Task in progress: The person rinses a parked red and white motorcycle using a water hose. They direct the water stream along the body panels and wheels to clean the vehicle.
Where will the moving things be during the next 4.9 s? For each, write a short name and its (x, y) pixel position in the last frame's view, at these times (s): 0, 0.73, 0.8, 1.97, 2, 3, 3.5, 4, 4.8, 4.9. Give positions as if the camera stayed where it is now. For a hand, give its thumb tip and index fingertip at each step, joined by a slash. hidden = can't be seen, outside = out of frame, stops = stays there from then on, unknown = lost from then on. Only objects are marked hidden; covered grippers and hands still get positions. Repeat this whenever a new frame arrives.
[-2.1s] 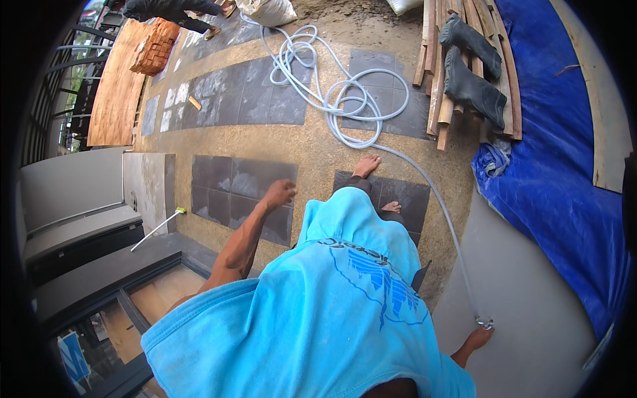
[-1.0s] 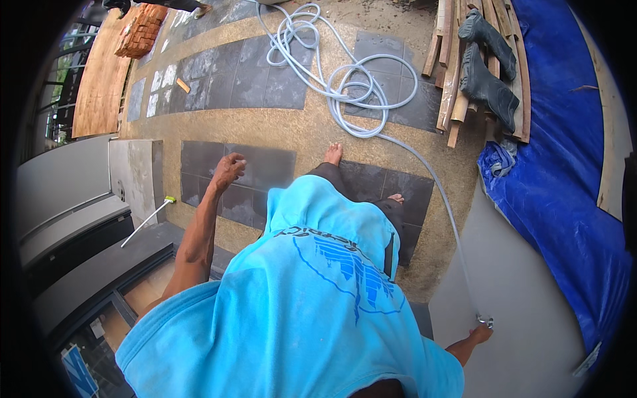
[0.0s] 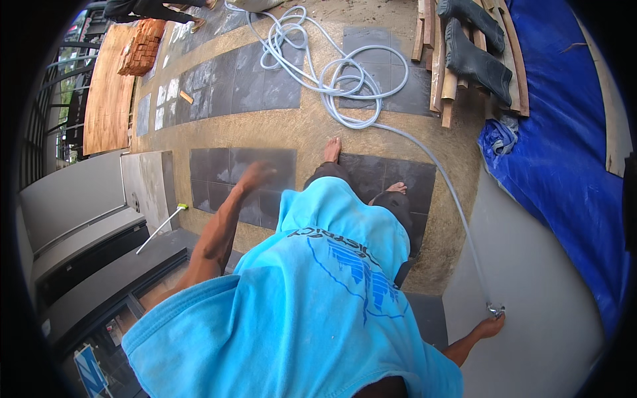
translucent pale blue water hose: (330, 92) (330, 92) (330, 92) (330, 92) (330, 92) (330, 92) (288, 62) (286, 68) (283, 71) (280, 73)
metal tap handle: (499, 311) (476, 298) (476, 298) hidden hidden hidden hidden hidden hidden hidden
left hand: (273, 172)/(273, 168) (209, 163)/(211, 162) (205, 157)/(207, 155) (255, 83)/(264, 85) (255, 83)/(264, 85) (259, 87)/(268, 90) (254, 72)/(250, 57) (260, 66)/(260, 62) (222, 61)/(228, 56) (215, 61)/(221, 55)
right hand: (497, 319)/(505, 313) (383, 219)/(386, 211) (382, 210)/(384, 203) (312, 88)/(314, 87) (311, 89)/(312, 88) (305, 88)/(305, 86) (279, 52)/(277, 48) (298, 47)/(299, 46) (309, 33)/(318, 33) (310, 32)/(315, 33)

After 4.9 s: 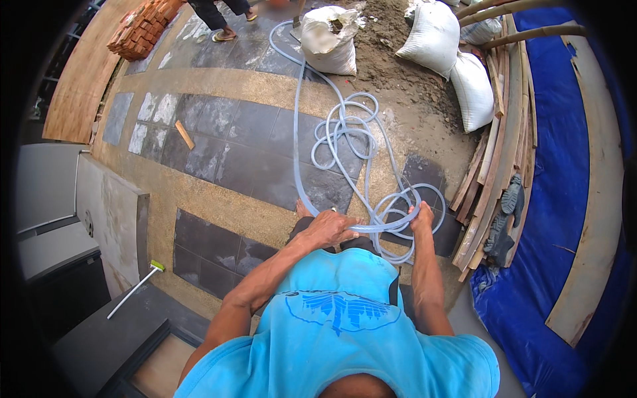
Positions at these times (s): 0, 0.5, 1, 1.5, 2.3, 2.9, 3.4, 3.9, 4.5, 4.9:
translucent pale blue water hose: (373, 227) (357, 220) (341, 196) (328, 156) (314, 122) (318, 118) (298, 105) (229, 83) (176, 56) (159, 34)
left hand: (354, 235)/(358, 223) (307, 221)/(302, 213) (280, 185)/(276, 180) (258, 142)/(258, 143) (236, 105)/(238, 100) (160, 160)/(160, 161) (170, 168)/(172, 168) (135, 168)/(137, 169) (120, 140)/(122, 142) (134, 138)/(135, 140)
right hand: (422, 202)/(421, 199) (410, 200)/(404, 199) (401, 186)/(396, 184) (378, 141)/(374, 143) (403, 72)/(396, 71) (420, 81)/(419, 80) (313, 89)/(314, 88) (207, 68)/(210, 65) (163, 44)/(166, 42) (150, 23)/(154, 21)

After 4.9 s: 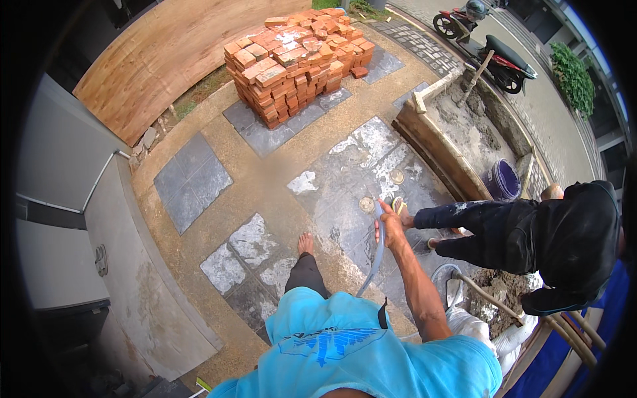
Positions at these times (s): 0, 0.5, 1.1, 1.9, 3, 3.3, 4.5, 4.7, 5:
translucent pale blue water hose: (378, 254) (391, 135) (417, 59) (423, 22) (433, 31) (438, 16) (436, 17) (444, 18) (441, 27)
left hand: (267, 352)/(267, 352) (349, 157)/(353, 150) (408, 73)/(407, 81) (420, 12)/(421, 16) (436, 19)/(435, 24) (436, 14)/(434, 16) (435, 14)/(434, 15) (441, 13)/(440, 14) (448, 11)/(447, 12)
right hand: (380, 216)/(379, 198) (395, 104)/(394, 94) (423, 40)/(424, 39) (434, 21)/(434, 24) (450, 23)/(454, 28) (446, 15)/(449, 19) (445, 29)/(448, 31) (446, 44)/(449, 47) (446, 52)/(446, 55)

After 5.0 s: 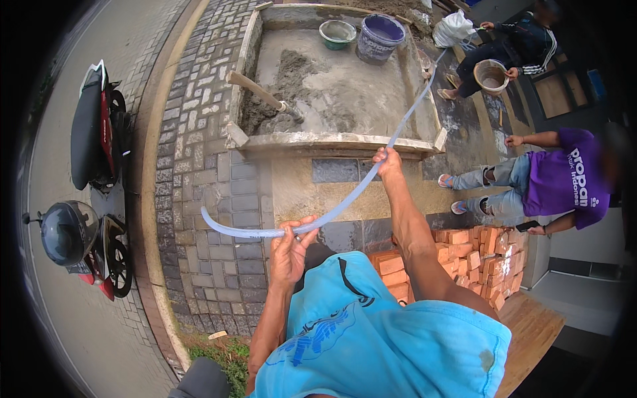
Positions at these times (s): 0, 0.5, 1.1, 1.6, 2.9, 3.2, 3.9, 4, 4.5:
translucent pale blue water hose: (356, 191) (369, 171) (390, 230) (387, 215) (268, 270) (276, 273) (319, 233) (330, 216) (348, 196)
left hand: (283, 229)/(295, 225) (293, 209)/(304, 207) (289, 233)/(298, 235) (278, 246)/(284, 245) (245, 270)/(258, 268) (244, 285)/(250, 280) (253, 293)/(255, 291) (252, 296)/(255, 295) (266, 265)/(269, 268)
right hand: (382, 145)/(380, 144) (383, 98)/(381, 87) (424, 205)/(424, 203) (417, 165)/(422, 152) (275, 268)/(268, 268) (285, 267)/(279, 269) (288, 274)/(287, 273) (285, 277)/(287, 275) (277, 277)/(278, 273)

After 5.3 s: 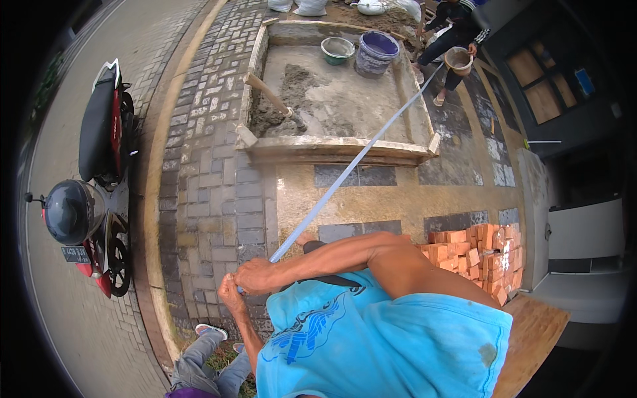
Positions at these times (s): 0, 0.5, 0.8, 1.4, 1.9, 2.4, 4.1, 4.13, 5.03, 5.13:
translucent pale blue water hose: (348, 171) (297, 252) (322, 224) (229, 327) (217, 320) (206, 337) (165, 327) stops
left hand: (228, 274)/(239, 277) (216, 295)/(214, 297) (232, 304)/(238, 299) (212, 335)/(216, 330) (204, 324)/(208, 319) (198, 338)/(201, 335) (161, 342)/(163, 342) (161, 342)/(163, 343) (156, 332)/(157, 332) (157, 331)/(157, 330)
right hand: (248, 287)/(250, 282) (243, 299)/(241, 296) (255, 306)/(252, 305) (235, 325)/(234, 323) (221, 316)/(213, 319) (208, 338)/(199, 339) (164, 344)/(160, 343) (164, 345)/(159, 343) (166, 333)/(159, 331) (168, 331)/(160, 329)

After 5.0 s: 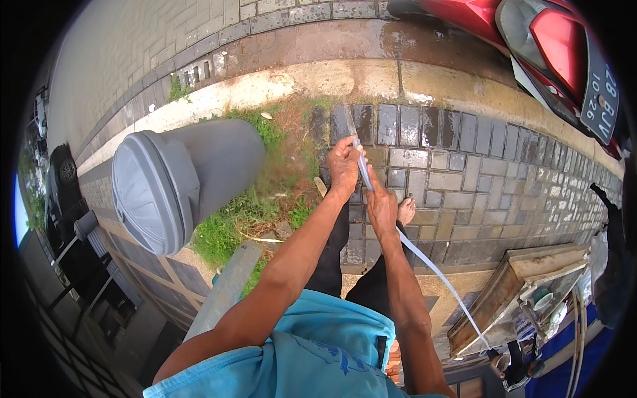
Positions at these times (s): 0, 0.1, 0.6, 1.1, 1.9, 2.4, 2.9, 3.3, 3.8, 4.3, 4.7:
translucent pale blue water hose: (408, 244) (409, 239) (412, 223) (415, 217) (413, 214) (414, 215) (411, 212) stops
left hand: (360, 148)/(356, 138) (363, 147)/(359, 138) (372, 148)/(369, 142) (367, 141)/(363, 138) (352, 143)/(348, 141) (346, 143)/(341, 143) (344, 146)/(340, 146) (342, 146)/(336, 146) (338, 146)/(332, 147) (333, 150)/(328, 151) (330, 151)/(326, 153)
right hand: (372, 192)/(371, 167) (374, 192)/(374, 166) (381, 189)/(383, 165) (383, 181)/(379, 159) (378, 177)/(371, 157) (374, 175)/(368, 157) (374, 175)/(367, 157) (374, 175)/(366, 157) (372, 176)/(363, 158) (369, 177)/(359, 161) (367, 177)/(357, 161)

